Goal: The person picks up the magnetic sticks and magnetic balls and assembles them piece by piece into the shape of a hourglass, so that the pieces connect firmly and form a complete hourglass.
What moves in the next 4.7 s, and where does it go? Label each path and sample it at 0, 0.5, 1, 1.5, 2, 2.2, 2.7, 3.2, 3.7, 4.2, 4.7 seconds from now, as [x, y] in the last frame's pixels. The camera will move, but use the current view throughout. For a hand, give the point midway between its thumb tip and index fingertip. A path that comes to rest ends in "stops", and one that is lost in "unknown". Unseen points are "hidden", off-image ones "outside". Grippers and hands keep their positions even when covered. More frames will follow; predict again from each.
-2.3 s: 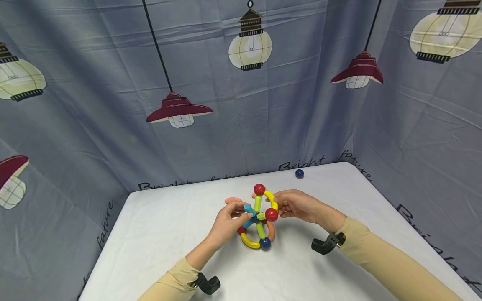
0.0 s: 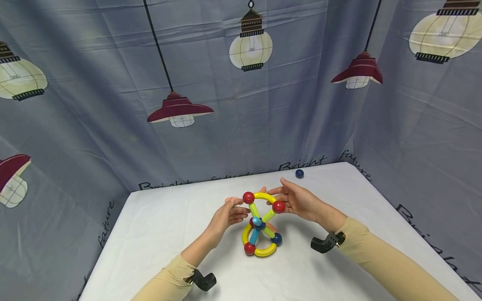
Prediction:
multicolored magnetic hourglass structure: [259, 224] [259, 224] [259, 224] [254, 222] [247, 223] [244, 222] stops
light blue straight magnetic stick: [257, 222] [257, 222] [257, 222] [253, 220] [251, 217] [248, 214] stops
dark blue magnetic ball: [299, 174] [299, 174] [299, 174] [299, 174] [299, 174] [299, 174] [299, 174] [299, 174] [298, 173] [297, 180] [299, 189]
left hand: [245, 202] [254, 191] [255, 193] [243, 193] [233, 200] [230, 206] stops
right hand: [279, 187] [284, 200] [279, 236] [273, 229] [260, 221] [253, 219] [259, 205] [308, 172] [304, 173] [302, 179] [304, 188]

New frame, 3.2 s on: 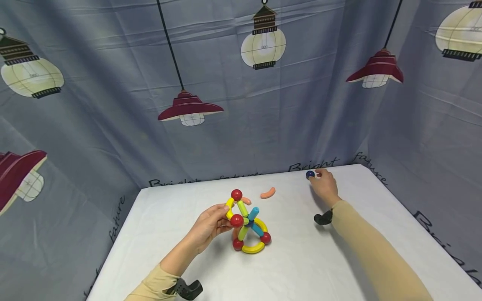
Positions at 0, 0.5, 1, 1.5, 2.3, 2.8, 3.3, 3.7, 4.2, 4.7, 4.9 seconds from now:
dark blue magnetic ball: [310, 175] [309, 175] [308, 182] [310, 192] [281, 194] [265, 202] [261, 205] stops
right hand: [319, 174] [315, 175] [313, 181] [314, 190] [284, 194] [269, 202] [264, 204] stops

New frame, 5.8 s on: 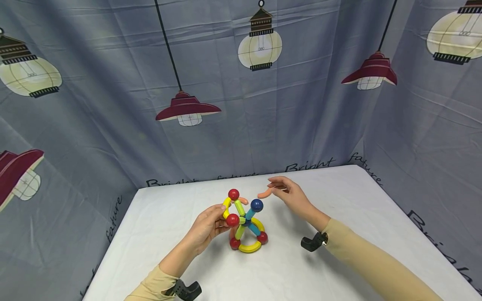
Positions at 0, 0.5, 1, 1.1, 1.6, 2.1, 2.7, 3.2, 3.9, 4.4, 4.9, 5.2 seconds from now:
peach curved magnetic stick: [265, 194] [265, 194] [263, 195] [264, 196] [274, 198] [274, 199] [272, 203] [267, 190] [265, 189] [265, 190] [258, 188] [252, 192]
right hand: [273, 186] [274, 197] [269, 199] [269, 199] [278, 200] [281, 202] [277, 204] [271, 191] [269, 187] [269, 188] [263, 188] [255, 189]

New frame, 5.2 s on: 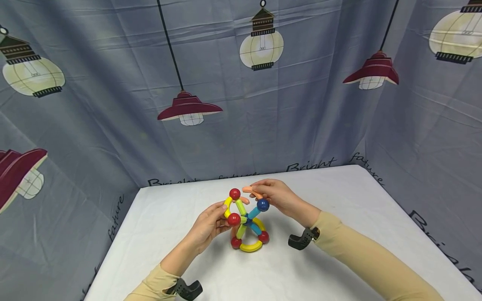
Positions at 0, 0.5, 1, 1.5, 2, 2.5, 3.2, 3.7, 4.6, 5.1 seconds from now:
multicolored magnetic hourglass structure: [249, 222] [249, 221] [249, 221] [249, 222] [250, 221] [248, 221] [240, 220] [235, 217] stops
light blue straight magnetic stick: [254, 213] [254, 212] [254, 212] [254, 212] [254, 212] [253, 212] [244, 207] [237, 204] stops
dark blue magnetic ball: [263, 205] [262, 202] [262, 202] [262, 203] [262, 202] [260, 202] [248, 193] [237, 191] stops
peach curved magnetic stick: [253, 191] [250, 190] [249, 190] [250, 191] [251, 191] [249, 191] [232, 190] [222, 192] stops
left hand: [233, 206] [234, 207] [234, 205] [239, 191] [241, 191] [239, 192] [225, 201] [222, 205] stops
right hand: [256, 188] [254, 188] [255, 188] [257, 188] [269, 224] [265, 231] [259, 224] [254, 219] [248, 197] [246, 201]

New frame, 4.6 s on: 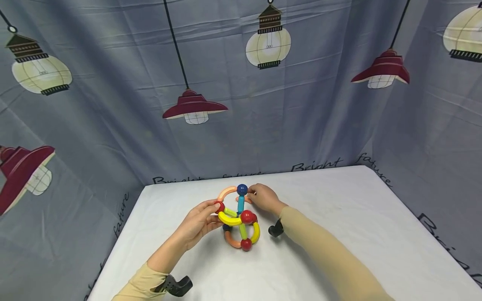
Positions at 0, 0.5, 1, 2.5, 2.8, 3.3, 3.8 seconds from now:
peach curved magnetic stick: [245, 199] [245, 198] [260, 202] [270, 205] [264, 207] [261, 208] hidden
right hand: [252, 196] [250, 200] [266, 204] [272, 204] [267, 205] [264, 206] unknown

